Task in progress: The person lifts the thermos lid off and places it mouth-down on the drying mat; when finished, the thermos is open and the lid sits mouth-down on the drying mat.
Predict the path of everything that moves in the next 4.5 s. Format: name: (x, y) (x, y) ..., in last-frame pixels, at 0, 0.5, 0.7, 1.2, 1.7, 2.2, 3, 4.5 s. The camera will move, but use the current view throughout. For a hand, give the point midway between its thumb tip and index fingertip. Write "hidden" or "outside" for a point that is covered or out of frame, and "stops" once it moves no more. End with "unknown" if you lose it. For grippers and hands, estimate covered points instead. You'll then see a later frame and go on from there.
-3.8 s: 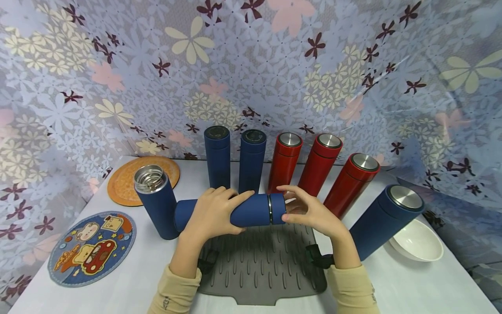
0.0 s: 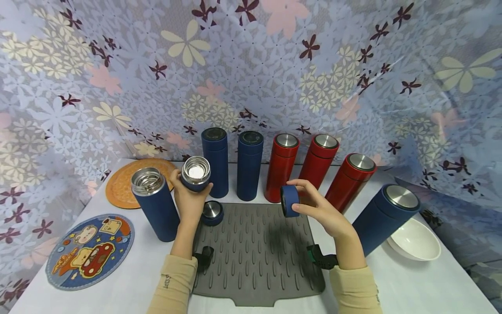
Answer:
blue thermos body: (195, 181) (187, 174) stops
blue thermos lid with black top: (290, 201) (289, 202) (288, 201) (286, 202) (256, 202) (237, 208) (234, 214) (235, 215)
left hand: (204, 176) (196, 169) (194, 166) stops
right hand: (296, 193) (294, 194) (293, 194) (290, 195) (257, 198) (241, 205) (237, 212) (300, 199)

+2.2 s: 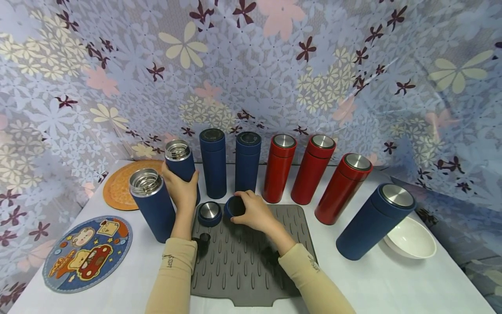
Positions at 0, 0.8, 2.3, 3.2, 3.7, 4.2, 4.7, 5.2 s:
blue thermos lid with black top: (212, 139) (212, 139) (212, 139) (212, 139) (212, 139) (212, 139) (210, 146) (189, 142)
left hand: (189, 165) (189, 165) (188, 165) (225, 160) (220, 157) (219, 159) (219, 163) (209, 161)
right hand: (239, 205) (235, 213) (298, 199) stops

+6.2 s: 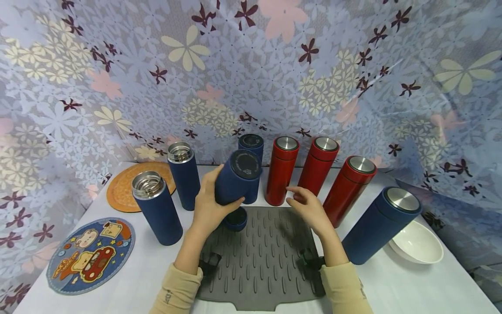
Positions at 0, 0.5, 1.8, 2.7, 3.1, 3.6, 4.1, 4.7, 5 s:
blue thermos body: (233, 185) (232, 198) (232, 210) (228, 213) (226, 211) stops
blue thermos lid with black top: (245, 167) (283, 196) (285, 202) (278, 206) stops
left hand: (240, 183) (261, 199) (260, 207) (255, 208) stops
right hand: (293, 193) (297, 180) (283, 191) (278, 199) (280, 192) (280, 201) stops

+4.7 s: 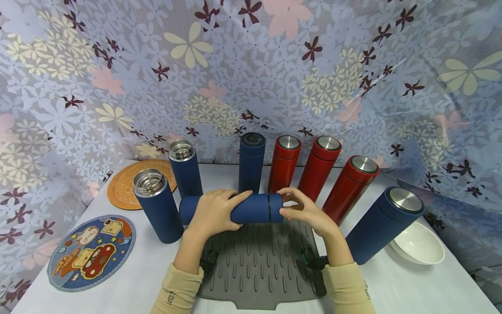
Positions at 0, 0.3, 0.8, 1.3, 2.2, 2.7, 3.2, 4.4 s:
blue thermos body: (225, 209) (225, 209) (226, 210) (224, 209) (224, 209) (224, 209) (225, 210) (232, 181)
blue thermos lid with black top: (277, 208) (278, 208) (279, 210) (277, 207) (277, 208) (278, 207) (280, 208) (288, 203)
left hand: (253, 208) (253, 209) (254, 209) (253, 208) (252, 207) (252, 208) (253, 208) (240, 180)

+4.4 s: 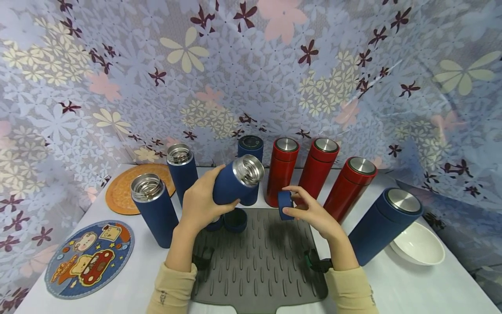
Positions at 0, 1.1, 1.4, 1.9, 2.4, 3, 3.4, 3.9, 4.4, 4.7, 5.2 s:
blue thermos body: (231, 184) (220, 182) (220, 179) (219, 173) stops
blue thermos lid with black top: (286, 205) (280, 209) (280, 209) (279, 210) (268, 211) (263, 216) (262, 217) (262, 220) stops
left hand: (238, 183) (228, 178) (228, 176) (223, 166) (222, 167) (222, 173) (224, 185) (231, 205) (230, 205) unknown
right hand: (289, 197) (284, 202) (283, 203) (281, 203) (271, 206) (265, 211) (264, 213) stops

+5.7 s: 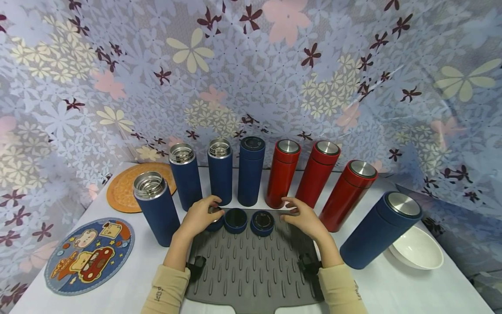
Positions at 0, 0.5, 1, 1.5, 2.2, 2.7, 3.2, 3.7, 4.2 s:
blue thermos with black-topped lid: (250, 171) (250, 171) (250, 171) (250, 171) (251, 171) (251, 172) (244, 168) (226, 173) (229, 177)
left hand: (230, 206) (230, 206) (234, 199) (253, 174) (256, 164) (256, 164) (249, 163) (235, 173) (237, 181)
right hand: (287, 206) (300, 205) (303, 211) stops

